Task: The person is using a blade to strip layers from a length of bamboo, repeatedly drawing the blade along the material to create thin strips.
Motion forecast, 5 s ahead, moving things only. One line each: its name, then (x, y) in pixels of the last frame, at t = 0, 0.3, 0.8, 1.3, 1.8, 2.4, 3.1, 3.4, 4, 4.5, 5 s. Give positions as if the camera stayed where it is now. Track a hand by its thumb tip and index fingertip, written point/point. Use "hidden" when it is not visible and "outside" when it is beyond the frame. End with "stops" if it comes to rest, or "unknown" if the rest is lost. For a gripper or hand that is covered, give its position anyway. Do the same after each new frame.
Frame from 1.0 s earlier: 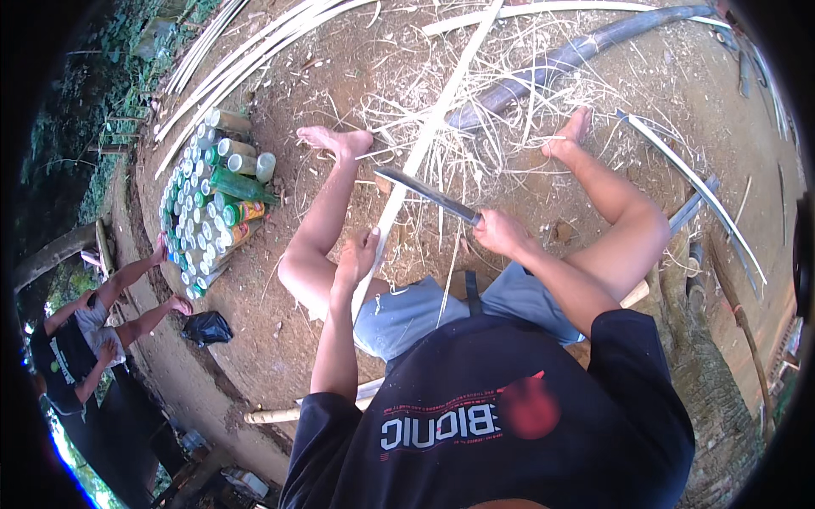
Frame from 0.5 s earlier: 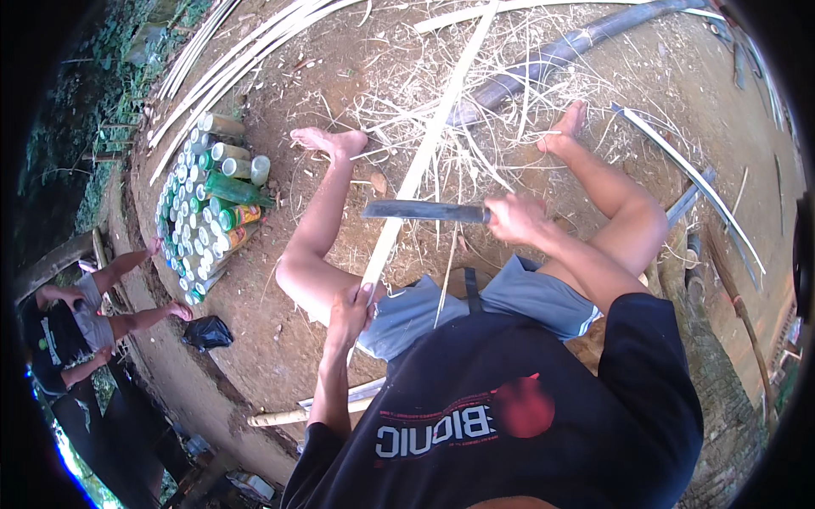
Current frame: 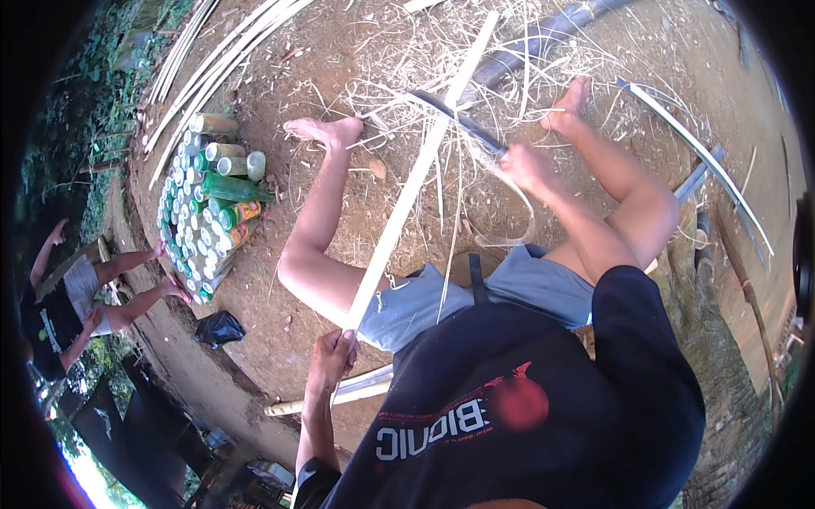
long metal machete: (463, 123) (467, 126) (448, 157) (471, 115) (424, 147) (465, 93) (424, 118) (365, 180) (422, 100) (419, 96) (460, 67)
long pale bamboo strip: (382, 255) (379, 249) (365, 268) (342, 291) (339, 258) (333, 251) (293, 257) (258, 282) (264, 277) (274, 242) (271, 257)
left hand: (349, 329)/(356, 349) (336, 339)/(344, 357) (336, 340)/(343, 358) (324, 329)/(324, 343) (307, 339)/(310, 356) (291, 334)/(295, 357) (238, 370)/(244, 395) (219, 375)/(218, 395) (223, 378)/(217, 398) (199, 378)/(200, 399) (179, 392)/(185, 412)
right hand: (501, 172)/(505, 171) (512, 158)/(517, 161) (502, 182)/(505, 179) (497, 163)/(505, 171) (474, 196)/(473, 194) (495, 153)/(492, 152) (466, 169)/(469, 169) (430, 218)/(438, 207) (470, 143)/(470, 147) (465, 129)/(468, 132) (485, 96)/(489, 98)

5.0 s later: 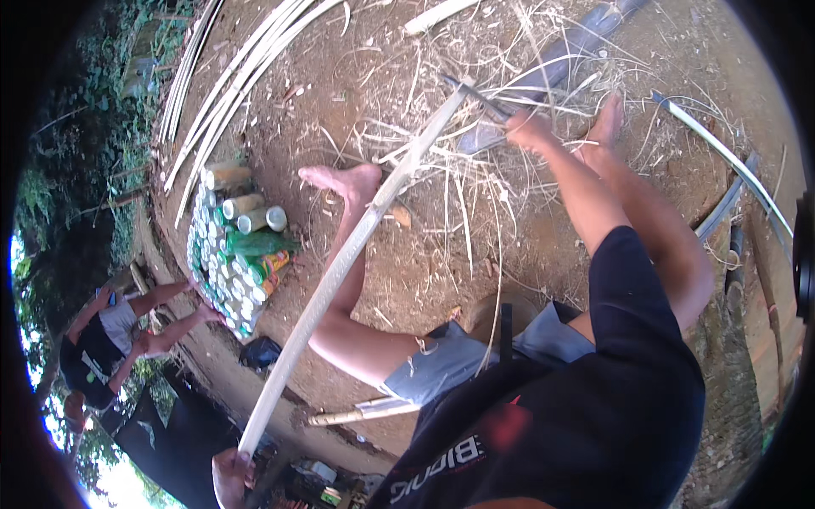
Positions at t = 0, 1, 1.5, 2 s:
long metal machete: (479, 99) (423, 178) (413, 206) (399, 244)
long pale bamboo strip: (306, 326) (295, 370) (310, 387) (309, 369)
left hand: (242, 455)/(249, 469) (269, 446)/(276, 463) (287, 446)/(296, 464) (283, 450)/(291, 468)
right hand: (510, 133)/(514, 134) (457, 220)/(463, 225) (463, 256)/(464, 248) (468, 238)/(466, 234)

